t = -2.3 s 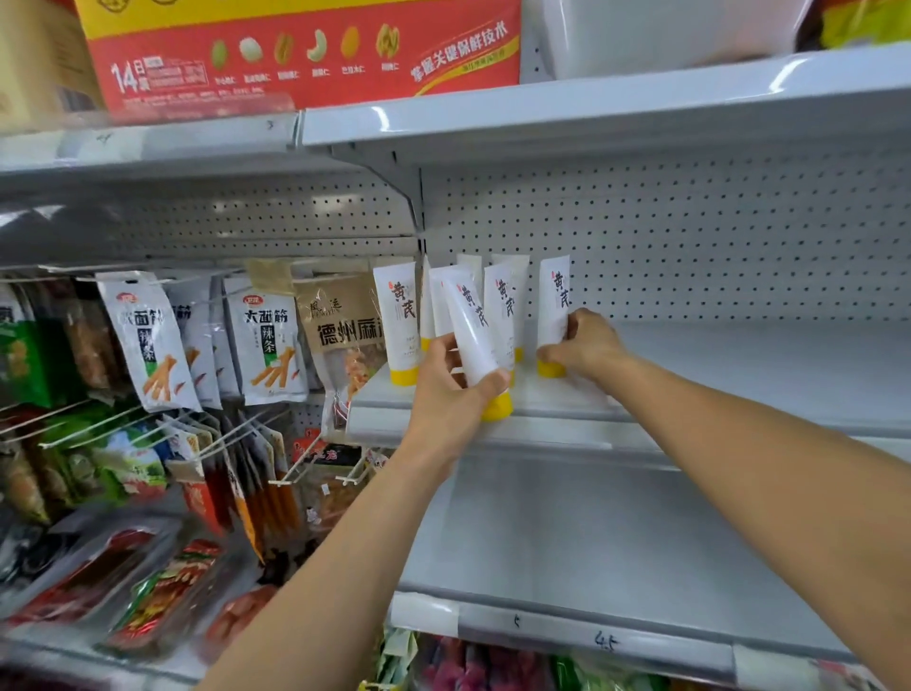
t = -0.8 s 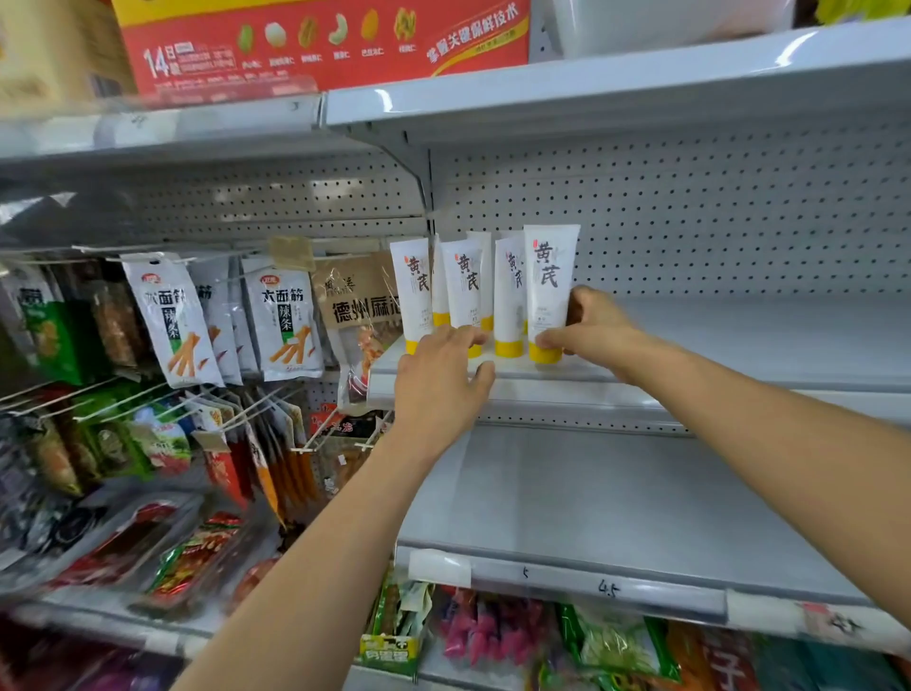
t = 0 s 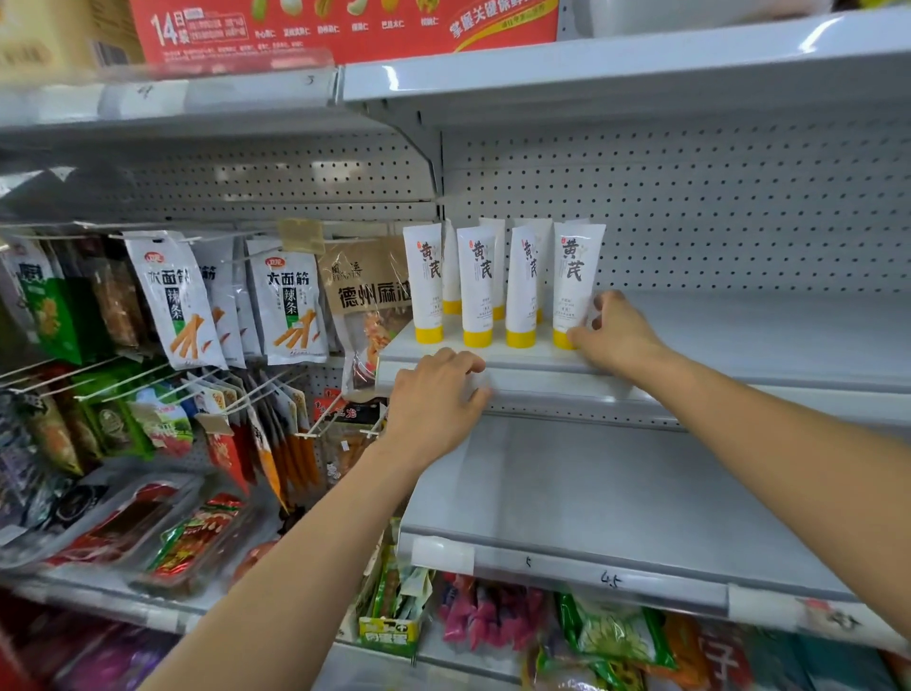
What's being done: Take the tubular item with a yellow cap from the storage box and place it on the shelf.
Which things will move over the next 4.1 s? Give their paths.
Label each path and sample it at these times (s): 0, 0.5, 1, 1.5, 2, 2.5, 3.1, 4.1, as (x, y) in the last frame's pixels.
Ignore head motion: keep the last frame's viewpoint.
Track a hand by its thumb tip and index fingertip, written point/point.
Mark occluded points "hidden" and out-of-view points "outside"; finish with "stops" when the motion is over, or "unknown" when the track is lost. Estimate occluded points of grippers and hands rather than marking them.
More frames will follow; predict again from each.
white tube with yellow cap: hidden outside outside outside outside outside (402, 541) (667, 266)
white tube with yellow cap: hidden outside outside outside outside outside (339, 630) (530, 290)
left hand: (484, 384)/(479, 362) (420, 550)/(420, 525) outside outside outside outside (345, 644)/(378, 620) (553, 337)/(528, 311)
right hand: (570, 332)/(593, 308) (475, 518)/(471, 499) outside outside outside outside (421, 556)/(428, 556) (642, 304)/(662, 284)

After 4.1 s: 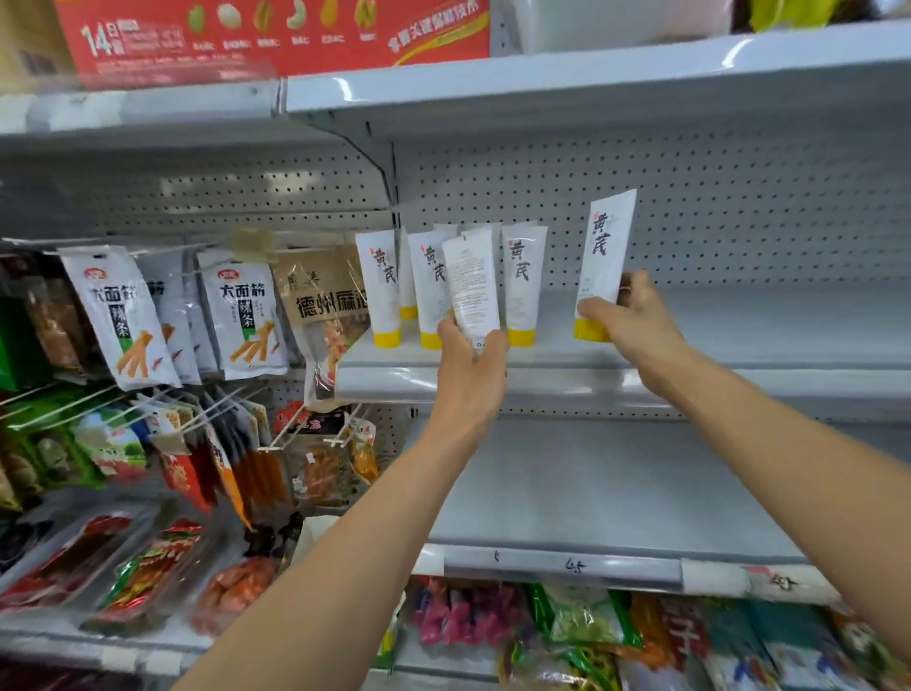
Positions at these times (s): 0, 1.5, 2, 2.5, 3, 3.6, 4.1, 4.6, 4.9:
white tube with yellow cap: (604, 264) (568, 262) stops
white tube with yellow cap: (474, 289) (490, 288) (559, 274) (577, 285) (574, 281) (576, 271) stops
left hand: (501, 333)/(477, 310) (539, 315)/(488, 308) (532, 342)/(516, 327) (525, 353)/(517, 339) (521, 350)/(512, 338) (424, 492)/(417, 473) outside outside outside
right hand: (583, 299)/(600, 280) (523, 366)/(532, 330) (552, 334)/(564, 309) (567, 339)/(568, 315) (563, 344)/(570, 316) (487, 454)/(477, 427) outside outside outside

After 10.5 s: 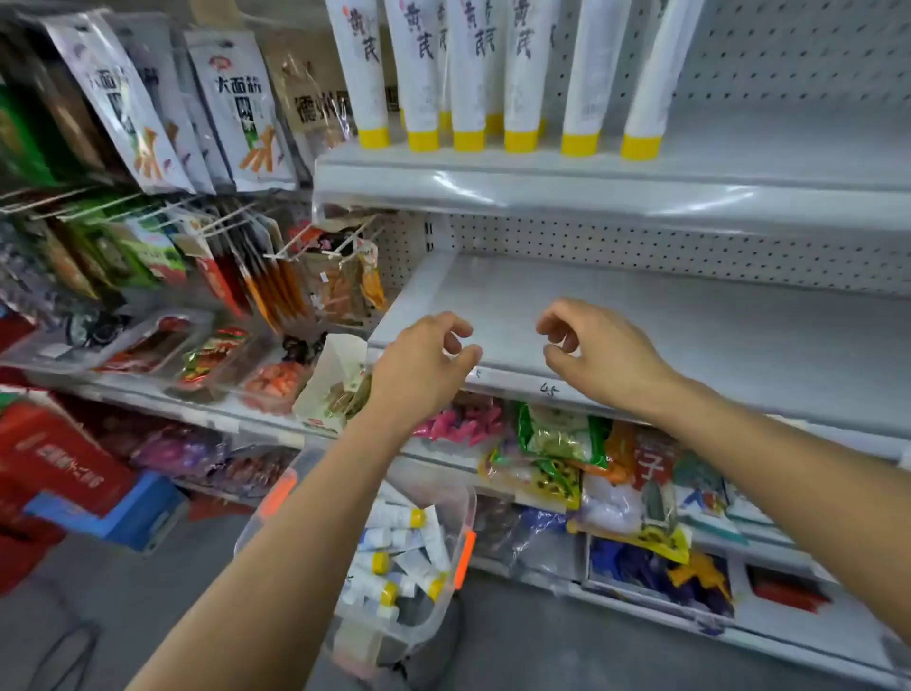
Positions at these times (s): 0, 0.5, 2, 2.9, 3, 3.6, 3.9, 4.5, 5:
white tube with yellow cap: (394, 516) (394, 516) (402, 434) outside outside (850, 8) (783, 32) (793, 12) (793, 12)
white tube with yellow cap: hidden hidden (359, 463) (697, 242) (699, 208) (658, 70) (632, 71) (630, 73) (692, 61)
left hand: (479, 345)/(473, 332) (339, 493)/(332, 493) (366, 459)/(374, 474) (749, 291)/(728, 267) (757, 252)/(734, 232) (714, 103)/(674, 73) (679, 99)/(648, 73) (677, 104)/(650, 77) (733, 103)/(727, 69)
right hand: (545, 343)/(539, 327) (408, 490)/(406, 485) (420, 440)/(416, 457) (827, 299)/(805, 263) (858, 236)/(855, 193) (726, 105)/(767, 61) (699, 112)/(733, 77) (733, 104)/(775, 73) (709, 151)/(689, 107)

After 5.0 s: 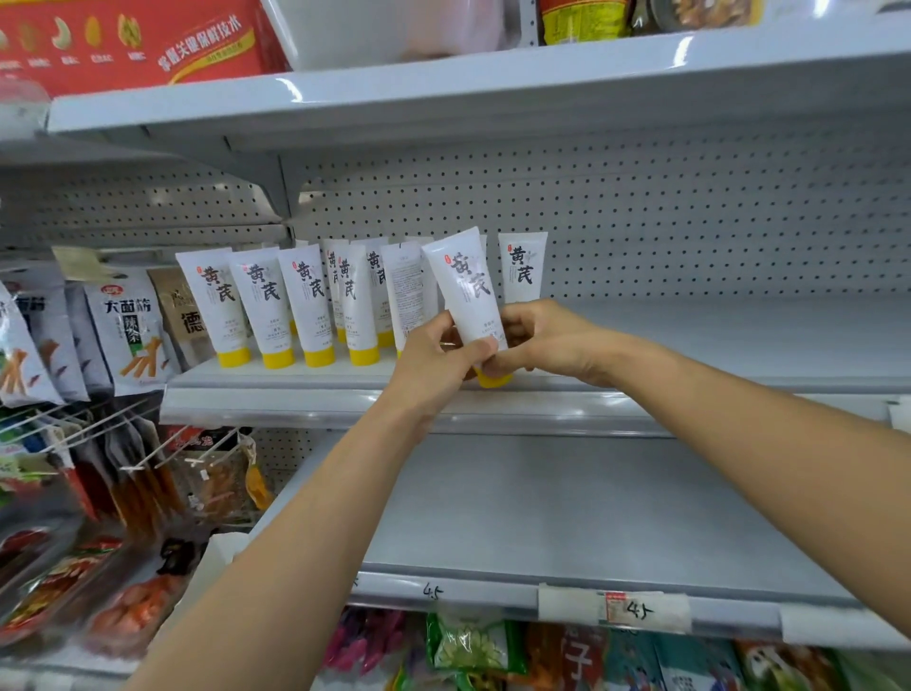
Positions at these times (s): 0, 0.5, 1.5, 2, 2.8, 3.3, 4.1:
white tube with yellow cap: (470, 305) (525, 302) (517, 312) stops
left hand: (493, 341)/(487, 315) (452, 354)/(446, 333) (437, 437)/(440, 413) outside unknown
right hand: (487, 375)/(470, 340) (495, 357)/(514, 317) (528, 406)/(531, 377) (326, 688)/(330, 665) outside outside outside

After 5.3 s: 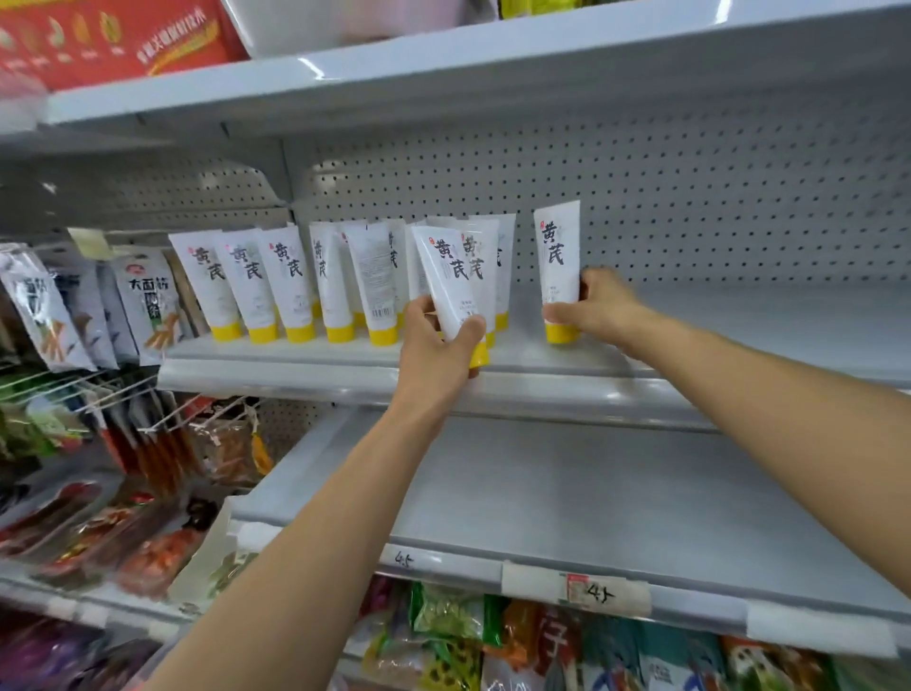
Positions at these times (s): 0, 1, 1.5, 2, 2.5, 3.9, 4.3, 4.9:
white tube with yellow cap: (559, 271) (539, 259) (539, 259) hidden hidden hidden hidden hidden
white tube with yellow cap: (451, 292) (433, 283) (507, 273) (534, 279) (533, 277) hidden hidden hidden
left hand: (477, 316)/(445, 298) (472, 308)/(440, 286) (512, 294)/(498, 278) (477, 332)/(467, 316) (484, 336)/(474, 320) outside unknown
right hand: (543, 311)/(555, 291) (543, 292)/(552, 272) (505, 337)/(515, 315) (525, 337)/(533, 312) (524, 336)/(534, 311) outside outside/(228, 660) outside/(243, 668)

